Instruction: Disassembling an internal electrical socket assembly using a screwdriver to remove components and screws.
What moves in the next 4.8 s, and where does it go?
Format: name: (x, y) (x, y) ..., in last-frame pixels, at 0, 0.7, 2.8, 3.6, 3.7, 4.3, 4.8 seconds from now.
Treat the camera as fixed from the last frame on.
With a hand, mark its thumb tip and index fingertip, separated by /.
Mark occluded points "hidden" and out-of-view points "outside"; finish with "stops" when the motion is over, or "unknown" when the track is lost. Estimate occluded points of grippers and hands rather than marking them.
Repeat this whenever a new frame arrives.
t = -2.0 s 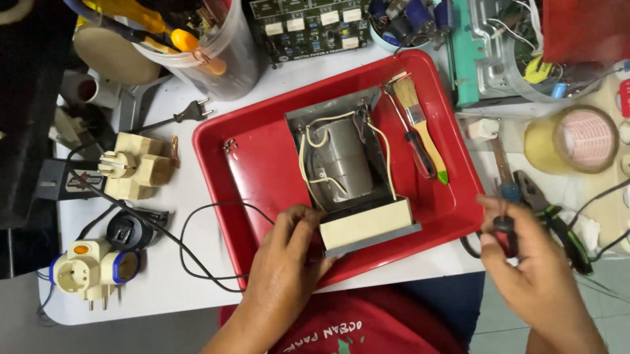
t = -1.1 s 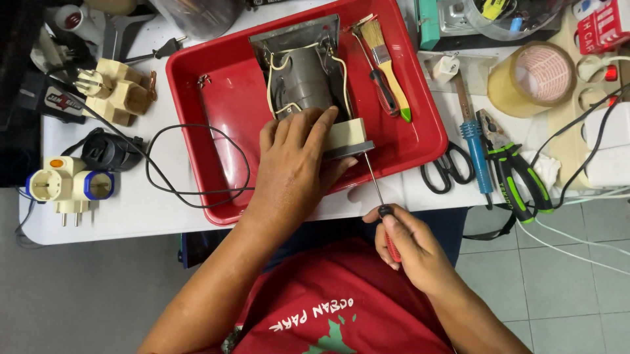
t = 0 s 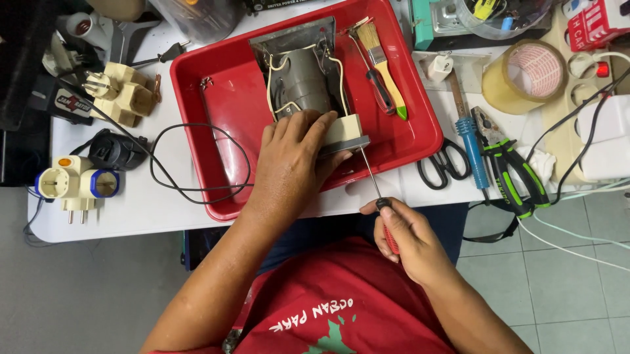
red and black screwdriver: (384, 207) (405, 207) (416, 210) (417, 215) (417, 215) (386, 203) (386, 203)
metal transformer unit with cream socket panel: (307, 88) (308, 82) (330, 31) (331, 96) (325, 93) (311, 88) (311, 89)
left hand: (348, 152)/(333, 113) (333, 144)/(332, 96) outside/(338, 1) (365, 141)/(349, 97) (360, 149)/(347, 104) (344, 153)/(341, 110) (356, 152)/(351, 109)
right hand: (384, 209)/(362, 214) (407, 209)/(381, 208) (417, 214)/(394, 214) (417, 220)/(394, 218) (416, 220)/(393, 218) (387, 206)/(365, 208) (388, 206)/(365, 208)

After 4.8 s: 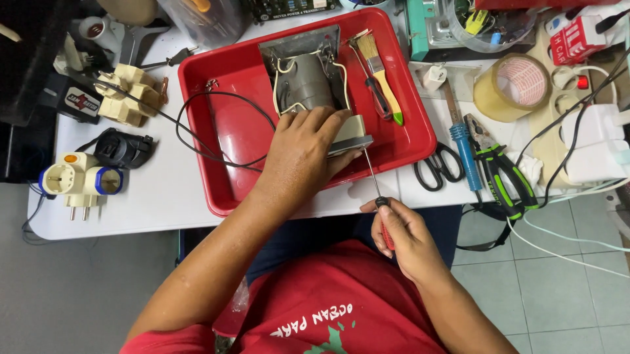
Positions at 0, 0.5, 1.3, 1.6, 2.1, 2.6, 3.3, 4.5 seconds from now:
red and black screwdriver: (382, 205) (382, 204) (384, 202) (385, 201) (389, 197) (393, 196) (392, 194) (395, 191)
right hand: (383, 208)/(362, 210) (384, 206)/(361, 208) (394, 200)/(366, 208) (395, 197)/(369, 210) (388, 203)/(385, 205) (400, 202)/(381, 204) (389, 202)/(394, 195) (395, 205)/(395, 204)

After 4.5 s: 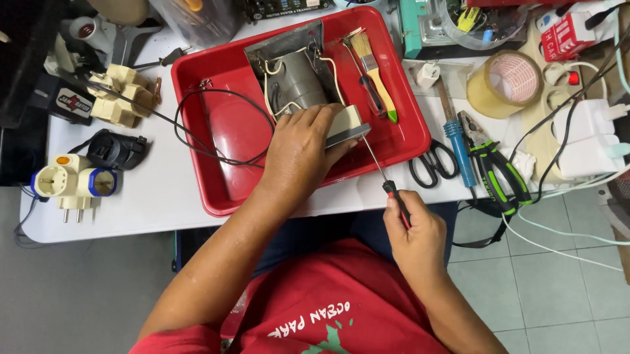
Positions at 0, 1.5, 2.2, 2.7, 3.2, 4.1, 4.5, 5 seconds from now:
right hand: (391, 203)/(390, 202) (385, 207)/(391, 194) (393, 205)/(381, 219) (398, 205)/(378, 205) (394, 200)/(380, 215) (404, 195)/(378, 211) (388, 203)/(399, 193) (384, 209)/(389, 207)

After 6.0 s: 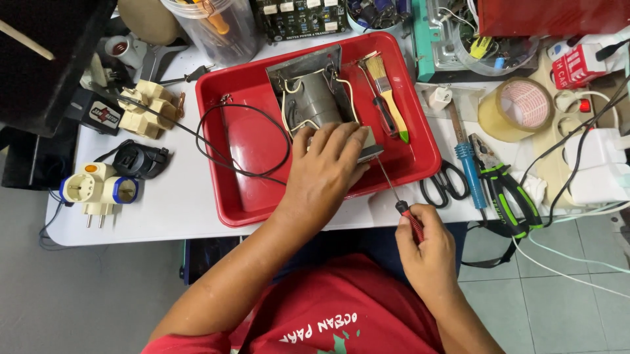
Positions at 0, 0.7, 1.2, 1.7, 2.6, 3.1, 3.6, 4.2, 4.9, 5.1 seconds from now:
red and black screwdriver: (403, 207) (404, 206) (411, 211) (426, 213) (435, 212) (433, 216) (430, 218) (425, 221) (443, 219) (443, 218)
left hand: (366, 161)/(365, 130) (381, 155)/(377, 161) (384, 151)/(383, 155) (310, 137)/(302, 134) (186, 141)/(185, 140) (183, 145)/(180, 142) (193, 151)/(194, 145) (239, 190)/(232, 192) (236, 204)/(245, 211) (230, 207)/(244, 214)
right hand: (404, 222)/(406, 219) (401, 222)/(413, 216) (402, 223)/(412, 214) (420, 223)/(421, 221) (425, 220)/(428, 212) (422, 223)/(425, 215) (420, 225)/(422, 215) (415, 227)/(416, 220) (431, 221)/(431, 219) (432, 220)/(433, 218)

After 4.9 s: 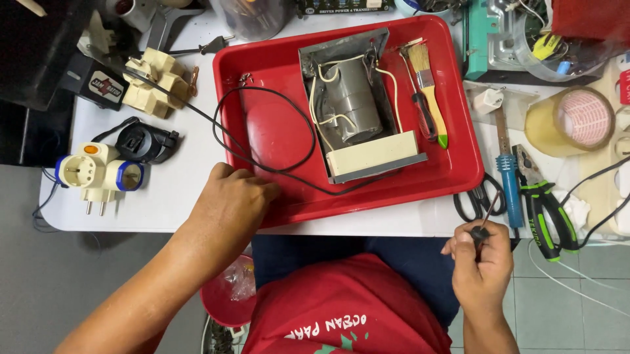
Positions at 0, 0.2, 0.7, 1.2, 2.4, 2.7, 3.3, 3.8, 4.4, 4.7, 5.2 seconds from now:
red and black screwdriver: (479, 234) (479, 233) (483, 233) (481, 231) (418, 247) (416, 245) (378, 237) (383, 236) stops
left hand: (255, 198)/(265, 207) (248, 201)/(263, 210) (202, 173)/(215, 161) (189, 215)/(189, 206) (346, 182)/(343, 142) (340, 193)/(337, 138) (350, 189)/(347, 145) (354, 190)/(349, 148) (353, 192)/(349, 150) (350, 190)/(345, 150) (350, 188)/(339, 150)
right hand: (465, 234)/(466, 233) (466, 234)/(467, 231) (467, 233)/(470, 232) (465, 232)/(469, 227) (416, 261)/(406, 242) (417, 262)/(400, 246) (386, 246)/(364, 242) (391, 247)/(371, 244) (392, 245)/(374, 244) (394, 242)/(369, 242) (393, 238)/(367, 239)

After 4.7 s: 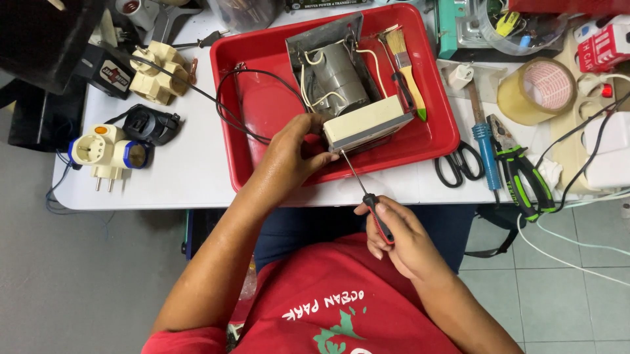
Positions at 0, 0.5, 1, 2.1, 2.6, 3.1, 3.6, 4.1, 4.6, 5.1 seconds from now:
right hand: (379, 207)/(356, 210) (378, 204)/(354, 208) (376, 203)/(362, 221) (383, 204)/(353, 206) (380, 209)/(368, 224) (376, 211)/(371, 214) (386, 203)/(354, 209) (369, 209)/(376, 200) (381, 208)/(353, 209) (378, 209)/(362, 219)

